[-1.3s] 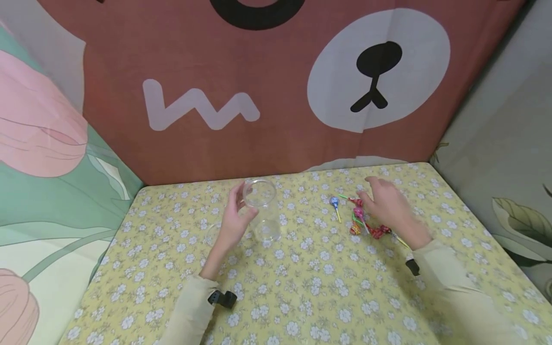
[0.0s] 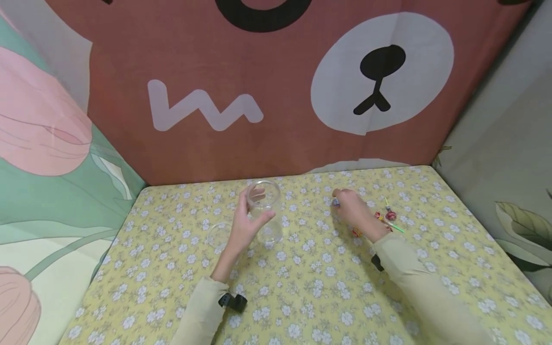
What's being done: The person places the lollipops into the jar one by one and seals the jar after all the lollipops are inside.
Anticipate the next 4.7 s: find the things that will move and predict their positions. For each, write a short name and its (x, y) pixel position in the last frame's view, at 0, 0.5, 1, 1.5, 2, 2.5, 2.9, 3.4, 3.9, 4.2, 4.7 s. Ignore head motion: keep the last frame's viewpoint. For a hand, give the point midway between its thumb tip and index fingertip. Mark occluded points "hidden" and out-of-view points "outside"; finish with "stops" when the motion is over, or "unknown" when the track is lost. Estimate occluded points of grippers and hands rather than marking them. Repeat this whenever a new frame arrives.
blue lollipop with yellow stick: (336, 202) (332, 199) (325, 197) (309, 167) (283, 158) (273, 164) (268, 170) (264, 179) (264, 181) (266, 180) hidden
right hand: (335, 202) (334, 205) (326, 197) (310, 167) (285, 155) (274, 161) (268, 168) (263, 178) (261, 181) (262, 180) (269, 174)

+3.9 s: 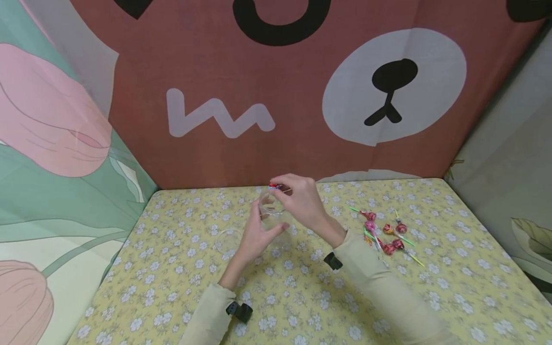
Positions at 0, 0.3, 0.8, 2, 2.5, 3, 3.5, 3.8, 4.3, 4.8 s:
right hand: (272, 188) (272, 187) (279, 182) (322, 168) (345, 163) (366, 162) (373, 172) (376, 183) (374, 198) (370, 208)

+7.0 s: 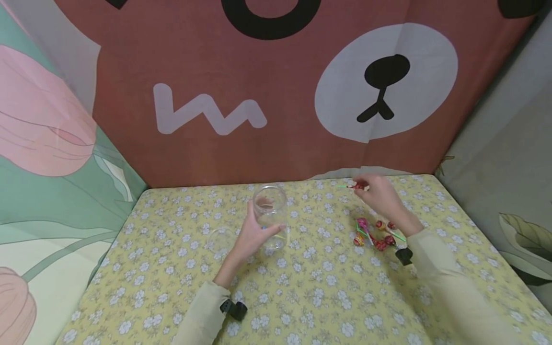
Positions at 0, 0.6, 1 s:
red lollipop with green stick: (360, 185) (352, 160) (343, 149)
right hand: (357, 186) (349, 160) (342, 148)

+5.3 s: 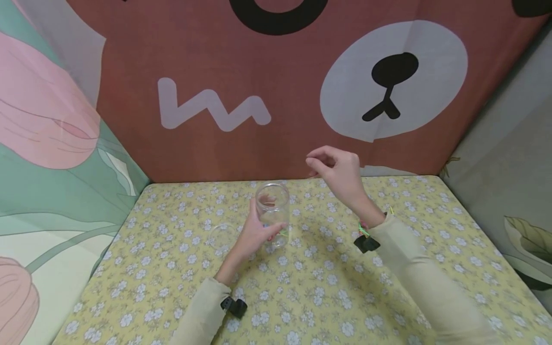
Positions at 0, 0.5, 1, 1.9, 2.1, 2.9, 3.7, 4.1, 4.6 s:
right hand: (309, 160) (333, 162) (354, 180) (366, 198) (366, 202) (369, 211) (364, 221) stops

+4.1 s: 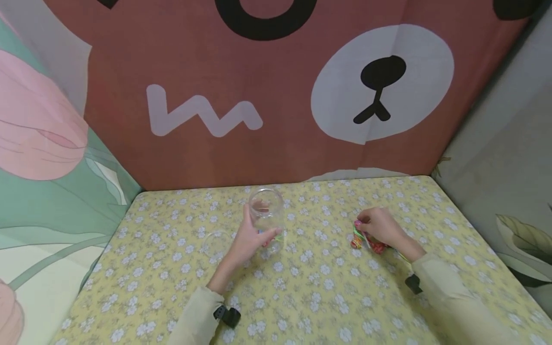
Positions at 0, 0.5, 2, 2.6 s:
pink lollipop with white stick: (358, 224) (359, 222) (360, 171) (347, 162)
right hand: (358, 225) (359, 222) (361, 171) (349, 161)

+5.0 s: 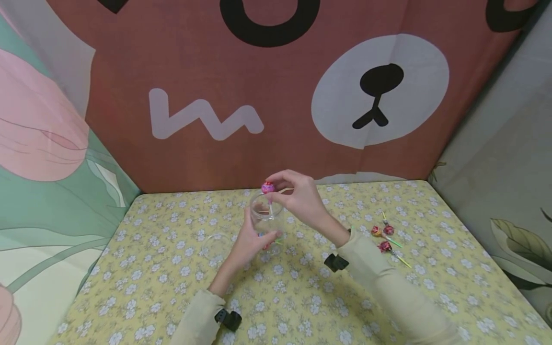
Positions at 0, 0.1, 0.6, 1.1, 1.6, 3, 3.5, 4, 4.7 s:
pink lollipop with white stick: (268, 189) (268, 190) (264, 234) stops
right hand: (268, 190) (268, 191) (276, 185) (291, 180) (319, 173) (396, 170) (408, 180) (410, 190) (393, 216)

